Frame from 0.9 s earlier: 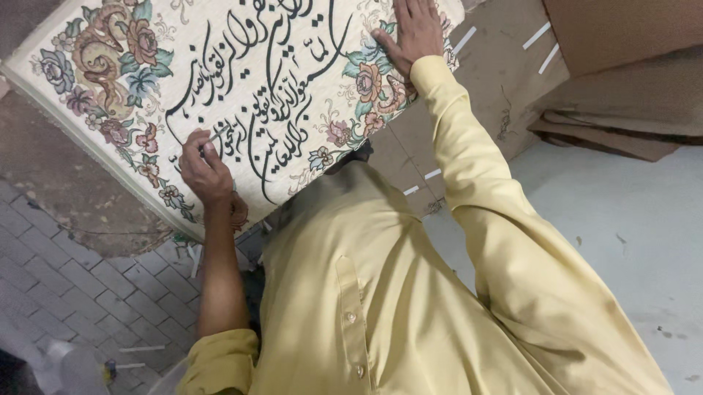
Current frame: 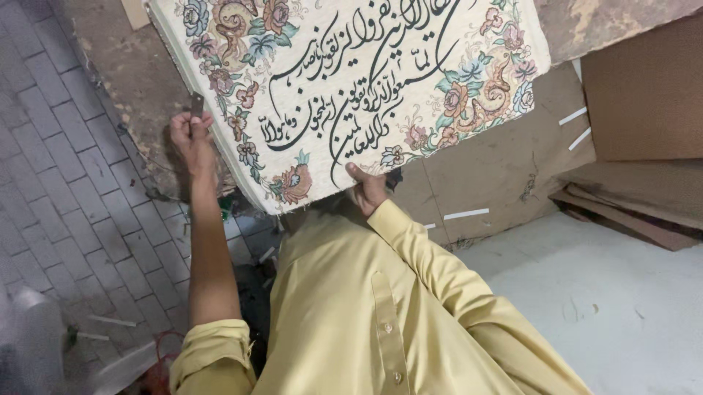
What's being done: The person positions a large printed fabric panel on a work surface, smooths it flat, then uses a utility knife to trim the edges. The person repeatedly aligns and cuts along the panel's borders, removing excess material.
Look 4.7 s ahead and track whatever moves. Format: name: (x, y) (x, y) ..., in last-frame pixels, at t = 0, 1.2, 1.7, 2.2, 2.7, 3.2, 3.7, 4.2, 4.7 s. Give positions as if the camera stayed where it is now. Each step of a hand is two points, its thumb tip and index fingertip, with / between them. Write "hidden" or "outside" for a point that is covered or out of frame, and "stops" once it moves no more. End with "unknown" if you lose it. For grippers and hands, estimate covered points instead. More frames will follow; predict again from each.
cream fabric panel with calligraphy and flowers: (351, 49) (371, 18) (369, 29) (381, 27) (381, 30) (382, 40) (377, 16) outside outside
small flat metal knife blade: (197, 106) (288, 175) (290, 179) (292, 171) (300, 139) (266, 157) (347, 139) (419, 97) (392, 76)
left hand: (195, 106)/(193, 104) (293, 185)/(294, 181) (292, 182)/(292, 178) (289, 182)/(285, 175) (300, 145)/(298, 141) (263, 162)/(264, 160) (339, 146)/(337, 142) (409, 98)/(405, 97) (383, 82)/(383, 83)
right hand: (349, 165)/(358, 146) (473, 34)/outside (407, 145)/(425, 103) (428, 115)/(466, 75) (470, 78)/(516, 55) (324, 220)/(309, 192) (491, 107)/(496, 97) (487, 119)/(512, 104) (424, 152)/(434, 112)

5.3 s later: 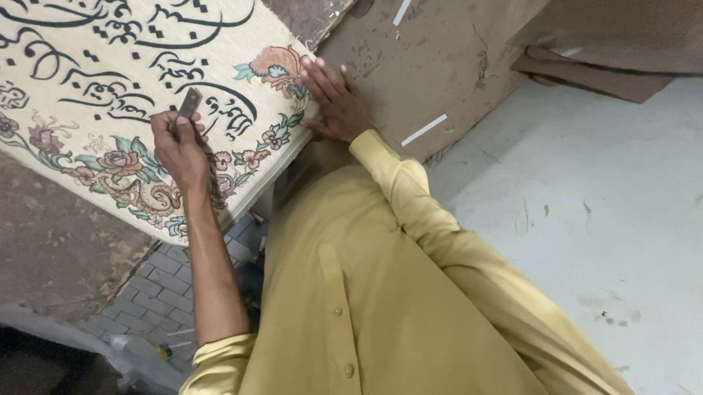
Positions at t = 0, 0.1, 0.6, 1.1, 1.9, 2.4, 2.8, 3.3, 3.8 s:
small flat metal knife blade: (188, 106) (186, 105) (187, 102) (189, 99) (321, 78) (330, 89) (327, 85) hidden hidden
left hand: (180, 119)/(183, 118) (180, 117)/(184, 117) (179, 112)/(183, 113) (181, 110)/(184, 114) (322, 84)/(323, 75) (319, 80)/(315, 78) (317, 76)/(313, 79) (311, 79)/(311, 80) (292, 90)/(302, 83)
right hand: (298, 123)/(302, 74) (298, 119)/(308, 68) (265, 154)/(254, 97) (327, 70)/(325, 58) (316, 82)/(320, 75) (314, 85)/(318, 78) (317, 86)/(321, 74) (322, 83)/(324, 75) (321, 79)/(324, 76)

